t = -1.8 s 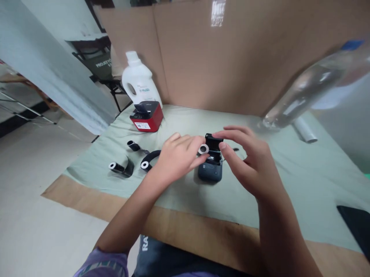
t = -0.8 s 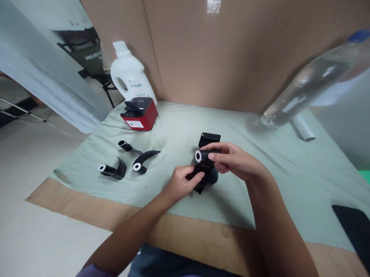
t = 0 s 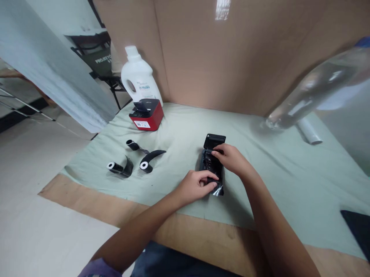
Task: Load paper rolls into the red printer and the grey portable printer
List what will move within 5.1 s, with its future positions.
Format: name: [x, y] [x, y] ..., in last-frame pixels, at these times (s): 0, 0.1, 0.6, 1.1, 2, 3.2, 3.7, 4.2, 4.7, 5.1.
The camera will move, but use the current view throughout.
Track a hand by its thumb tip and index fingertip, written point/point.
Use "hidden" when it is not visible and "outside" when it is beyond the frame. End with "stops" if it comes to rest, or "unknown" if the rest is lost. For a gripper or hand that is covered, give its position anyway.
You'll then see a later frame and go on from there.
grey portable printer: [210, 164] [210, 164] [210, 164] [210, 166] [206, 164] [293, 153] [296, 154] stops
red printer with black lid: [147, 115] [147, 115] [147, 115] [147, 115] [147, 115] [147, 115] [147, 115] [165, 111] [209, 156] [211, 158]
left hand: [216, 185]/[218, 182] [216, 186]/[219, 184] [217, 190]/[219, 190] [210, 194]/[213, 195] [208, 201]/[215, 203] [220, 207]/[227, 201] [132, 109]/[132, 109] [153, 109]/[156, 107] [193, 163]/[193, 149] [192, 162]/[195, 149]
right hand: [213, 151]/[211, 154] [213, 152]/[211, 154] [219, 142]/[221, 135] [219, 162]/[214, 161] [196, 169]/[206, 146] [284, 146]/[293, 136] [153, 128]/[157, 114] [161, 123]/[172, 105] [200, 179]/[224, 153] [203, 177]/[225, 155]

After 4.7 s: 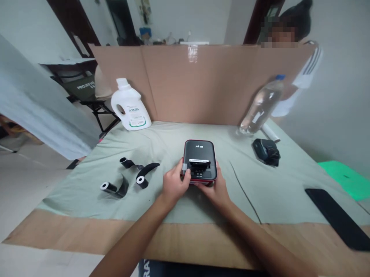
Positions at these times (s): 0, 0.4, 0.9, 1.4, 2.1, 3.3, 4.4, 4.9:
black paper roll: hidden hidden hidden hidden hidden [201, 165] [134, 142] [135, 153]
left hand: [187, 170]/[185, 159] [186, 170]/[187, 158] [187, 173]/[187, 161] [189, 167]/[181, 173] [189, 169]/[185, 156] [194, 183]/[200, 172] [193, 178]/[187, 159] unknown
right hand: [195, 183]/[211, 158] [197, 182]/[212, 159] [197, 184]/[212, 161] [199, 184]/[212, 165] [200, 184]/[211, 165] [202, 160]/[196, 162] [133, 136]/[137, 139] [135, 154]/[137, 152]

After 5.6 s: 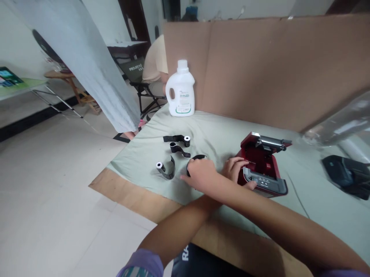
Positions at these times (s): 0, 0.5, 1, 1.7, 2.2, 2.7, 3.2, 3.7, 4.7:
black paper roll: [191, 169] [197, 173] [265, 174] [254, 167] [260, 167] [264, 168] hidden hidden hidden
left hand: [255, 183]/[250, 163] [257, 183]/[251, 164] [251, 180]/[246, 162] [258, 197]/[270, 194] [258, 190]/[269, 190] [262, 199]/[273, 201] [264, 199]/[263, 187] [249, 175]/[254, 168] [246, 175]/[242, 156]
right hand: [182, 173]/[190, 168] [192, 176]/[194, 172] [272, 177]/[259, 164] [260, 163]/[249, 161] [291, 151]/[288, 162] [286, 160]/[282, 159] [280, 174]/[278, 164] [277, 175]/[279, 163] [281, 186]/[273, 168]

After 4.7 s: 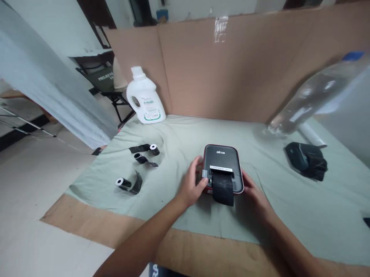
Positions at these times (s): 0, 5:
red printer with black lid: [223, 169] [151, 128]
left hand: [206, 178]/[202, 158] [220, 206]/[223, 195]
right hand: [238, 184]/[234, 166] [291, 147]/[312, 144]

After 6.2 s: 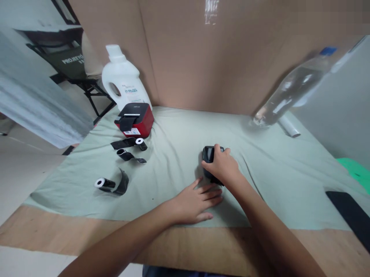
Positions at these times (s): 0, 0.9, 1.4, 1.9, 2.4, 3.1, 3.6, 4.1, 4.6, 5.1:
black paper roll: hidden hidden hidden hidden hidden [216, 154] [217, 154] [220, 154] [164, 153] [86, 163]
left hand: [214, 219]/[223, 200] [199, 167]/[203, 157] [196, 165]/[203, 158] [200, 164]/[206, 160] [202, 158]/[207, 154] [202, 148]/[205, 139] [213, 157]/[213, 153] [218, 153]/[214, 148] [171, 153]/[168, 157] [94, 163]/[73, 159]
right hand: [203, 160]/[214, 151] [227, 154]/[224, 144] [226, 155]/[227, 142] stops

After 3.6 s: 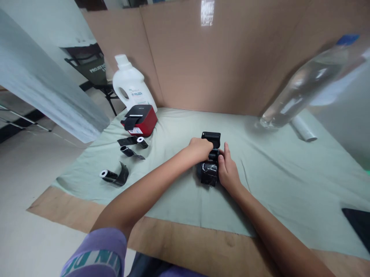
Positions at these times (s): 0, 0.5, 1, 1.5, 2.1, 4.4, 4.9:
grey portable printer: [209, 166] [210, 166] [209, 161] [209, 162] [208, 162] [209, 151] [209, 151]
black paper roll: [210, 155] [211, 155] [150, 151] [92, 156] hidden [108, 168] [108, 168]
black paper roll: [111, 176] [111, 176] [111, 176] [111, 176] [116, 175] [195, 174] [218, 144]
left hand: [207, 158]/[208, 154] [211, 154]/[208, 149] [158, 151]/[158, 155] [98, 156]/[83, 152] [120, 162]/[108, 159] [204, 179]/[198, 167] [219, 199]/[212, 176]
right hand: [219, 156]/[224, 142] [221, 156]/[225, 142] [221, 155]/[225, 143] [220, 154]/[225, 143] [220, 154]/[221, 144] [198, 181]/[195, 181] [217, 145]/[215, 141]

